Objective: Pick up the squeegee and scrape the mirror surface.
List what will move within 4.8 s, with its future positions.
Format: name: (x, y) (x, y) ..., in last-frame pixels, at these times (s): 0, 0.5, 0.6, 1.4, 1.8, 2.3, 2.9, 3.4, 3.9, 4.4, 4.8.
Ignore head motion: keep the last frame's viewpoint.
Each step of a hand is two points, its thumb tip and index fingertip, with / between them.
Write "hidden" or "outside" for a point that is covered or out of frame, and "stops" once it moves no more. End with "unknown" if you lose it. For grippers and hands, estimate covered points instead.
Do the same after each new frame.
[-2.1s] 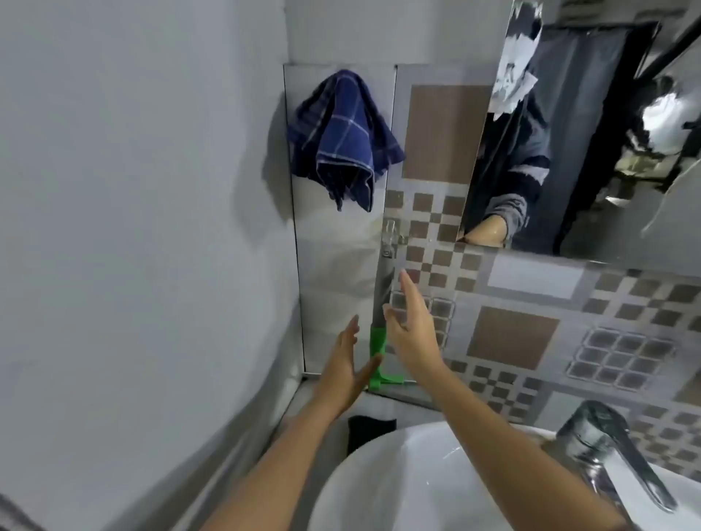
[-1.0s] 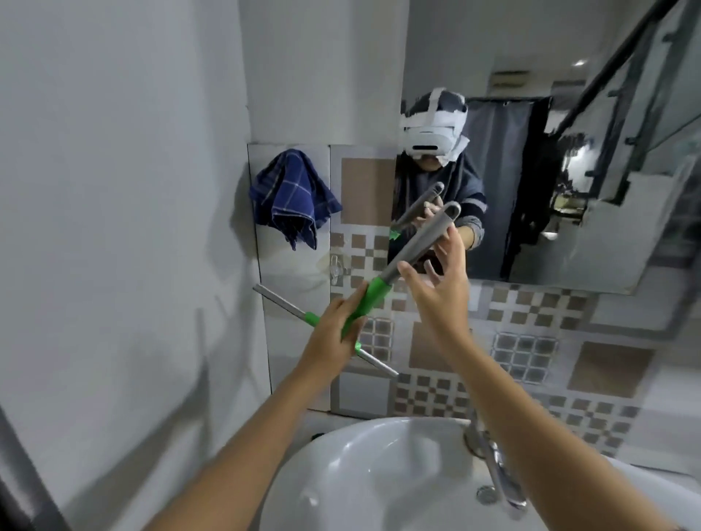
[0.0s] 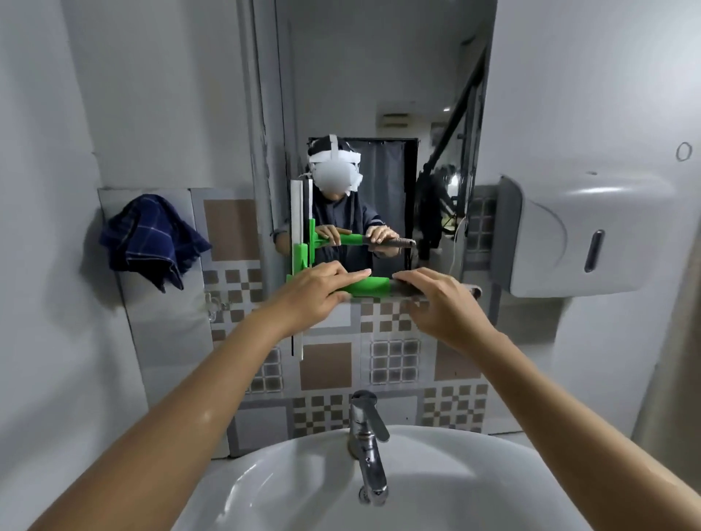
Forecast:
green and grey squeegee: (370, 287) (382, 191) (377, 160) outside outside outside (464, 3) (446, 40) (445, 71) (388, 89) (323, 67)
left hand: (351, 288)/(371, 259) (334, 180)/(330, 154) (303, 156)/(294, 131) (303, 184)/(281, 138) (304, 183)/(281, 139) (304, 186)/(281, 140) (303, 187)/(281, 142) (289, 194)/(266, 148) (303, 186)/(279, 145) (300, 190)/(278, 145) (298, 190)/(278, 144)
right hand: (406, 302)/(395, 275) (403, 202)/(396, 177) (403, 175)/(395, 151) outside outside outside (484, 15)/outside (463, 56)/(464, 59) (446, 92)/(451, 97) (380, 98)/(374, 121) (317, 77)/(323, 97)

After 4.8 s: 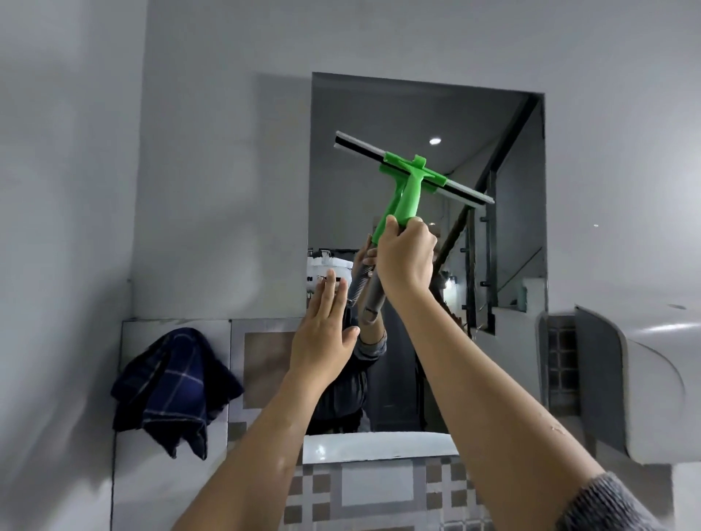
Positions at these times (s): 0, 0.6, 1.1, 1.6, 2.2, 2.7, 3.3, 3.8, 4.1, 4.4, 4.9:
green and grey squeegee: (409, 205) (397, 221) (437, 230) (507, 243) (524, 275) (528, 311) (480, 337) (407, 294) (389, 300) (405, 305) (415, 300)
left hand: (357, 321)/(341, 273) (363, 340)/(342, 294) (365, 346)/(338, 301) (367, 355)/(343, 306) (366, 347)/(340, 301) (364, 347)/(342, 302) (358, 364)/(341, 308) (342, 397)/(338, 341) (346, 397)/(336, 342) (348, 397)/(335, 345) (356, 401)/(325, 362)
right hand: (397, 212)/(397, 230) (401, 245)/(414, 242) (454, 243)/(458, 214) (529, 256)/(525, 227) (541, 302)/(549, 285) (533, 339)/(542, 321) (462, 345)/(457, 363) (390, 305)/(397, 318) (379, 321)/(401, 315) (405, 333)/(424, 310) (425, 329)/(439, 298)

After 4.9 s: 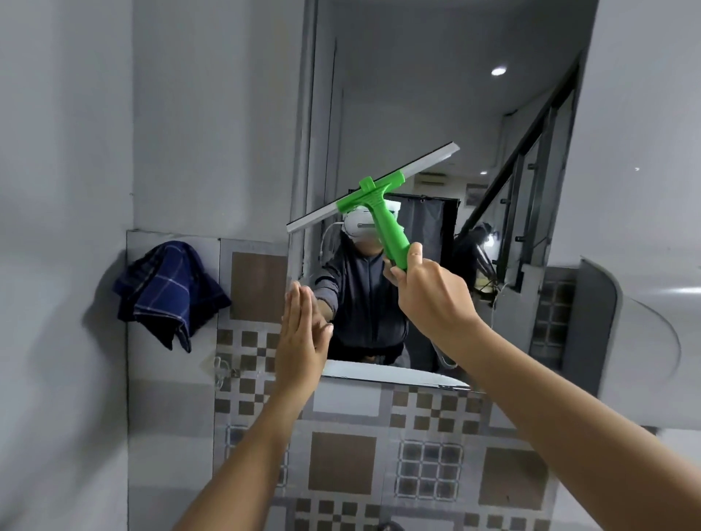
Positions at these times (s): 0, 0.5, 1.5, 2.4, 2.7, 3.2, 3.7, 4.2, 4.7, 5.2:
green and grey squeegee: (392, 233) (428, 246) (520, 283) (462, 383) (390, 377) (333, 388) (353, 404) (447, 422) (514, 476) (497, 479)
left hand: (330, 325)/(305, 287) (331, 326)/(299, 293) (331, 214)/(310, 176) (328, 223)/(310, 180) (321, 228)/(308, 180) (319, 232)/(309, 186) (319, 272)/(308, 227) (324, 289)/(311, 250) (337, 327)/(322, 286) (453, 458)/(476, 410)
right hand: (397, 262)/(419, 234) (429, 260)/(438, 226) (544, 326)/(551, 287) (450, 399)/(449, 418) (377, 387)/(367, 413) (321, 408)/(344, 398) (360, 450)/(379, 419) (463, 479)/(480, 442) (522, 516)/(534, 493) (522, 501)/(513, 453)

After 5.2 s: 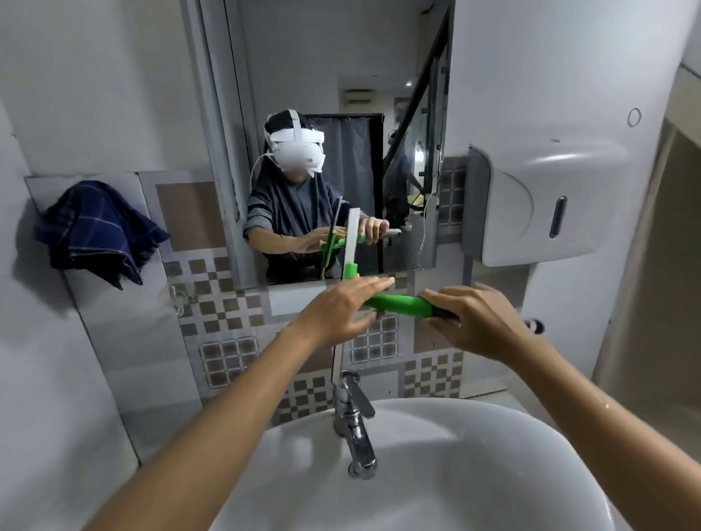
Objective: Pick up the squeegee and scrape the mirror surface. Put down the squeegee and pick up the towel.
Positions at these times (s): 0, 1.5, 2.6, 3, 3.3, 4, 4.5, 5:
green and grey squeegee: (403, 305) (132, 366) (170, 390) (178, 394) stops
blue plaid towel: (99, 231) (99, 231) (99, 231) (99, 231) (116, 233) (124, 192) (231, 253) (251, 252)
left hand: (379, 309)/(392, 272) (176, 384)/(157, 348) (186, 408)/(182, 382) (59, 246)/(59, 229) (102, 220)/(91, 186) (119, 178)/(94, 149) (219, 224)/(228, 206) (242, 232)/(236, 205)
right hand: (426, 322)/(419, 294) (165, 338)/(185, 287) (181, 379)/(191, 335) (160, 271)/(157, 247) (138, 221)/(134, 207) (118, 86)/(102, 91) (232, 159)/(221, 152) (291, 239)/(287, 230)

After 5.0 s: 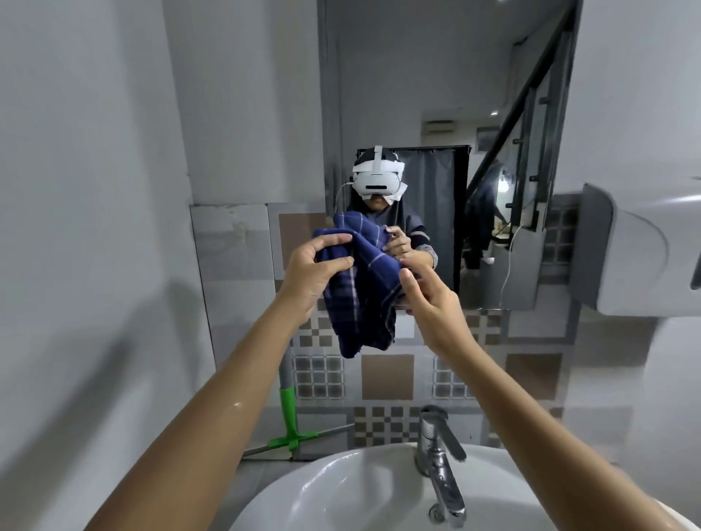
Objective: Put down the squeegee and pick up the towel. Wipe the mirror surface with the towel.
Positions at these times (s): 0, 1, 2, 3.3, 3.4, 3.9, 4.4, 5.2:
blue plaid towel: (360, 279) (394, 309) (403, 36) (379, 22) (373, 13) outside (509, 13) (485, 41)
left hand: (355, 260)/(354, 237) (360, 287)/(352, 261) (388, 28)/outside (360, 118)/(338, 79) (359, 121)/(337, 82) (359, 126)/(335, 83) (360, 125)/(336, 84) (365, 168)/(339, 125)
right hand: (400, 270)/(394, 261) (427, 270)/(422, 260) outside (344, 5)/outside outside outside outside (464, 43)/outside

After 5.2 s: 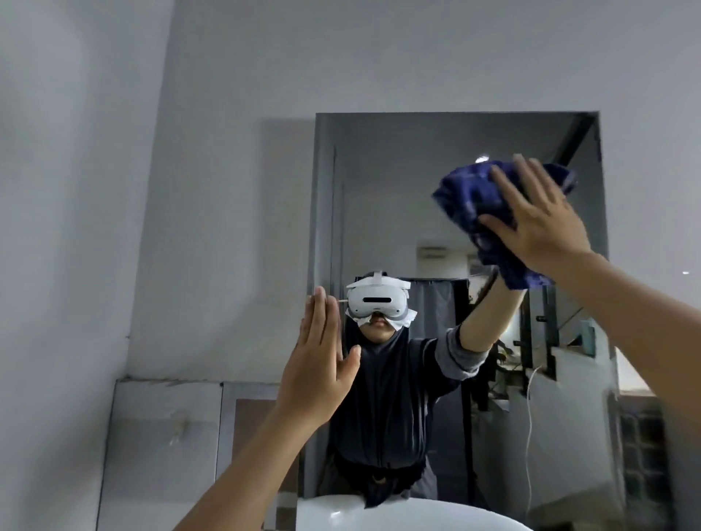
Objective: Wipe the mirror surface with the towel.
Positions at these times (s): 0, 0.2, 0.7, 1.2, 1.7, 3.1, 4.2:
blue plaid towel: (502, 214) (552, 244) (369, 255) (487, 264) (551, 315) (547, 379) (536, 396)
left hand: (359, 345)/(328, 293) (361, 346)/(328, 295) (360, 403)/(329, 348) (359, 408)/(329, 353) (361, 410)/(332, 352) (355, 334)/(345, 293) (359, 311)/(347, 274)
right hand: (478, 214)/(492, 172) (529, 223)/(575, 197) (348, 248)/(366, 209) (462, 269)/(462, 228) (537, 297)/(584, 282) (541, 362)/(590, 356) (519, 402)/(525, 355)

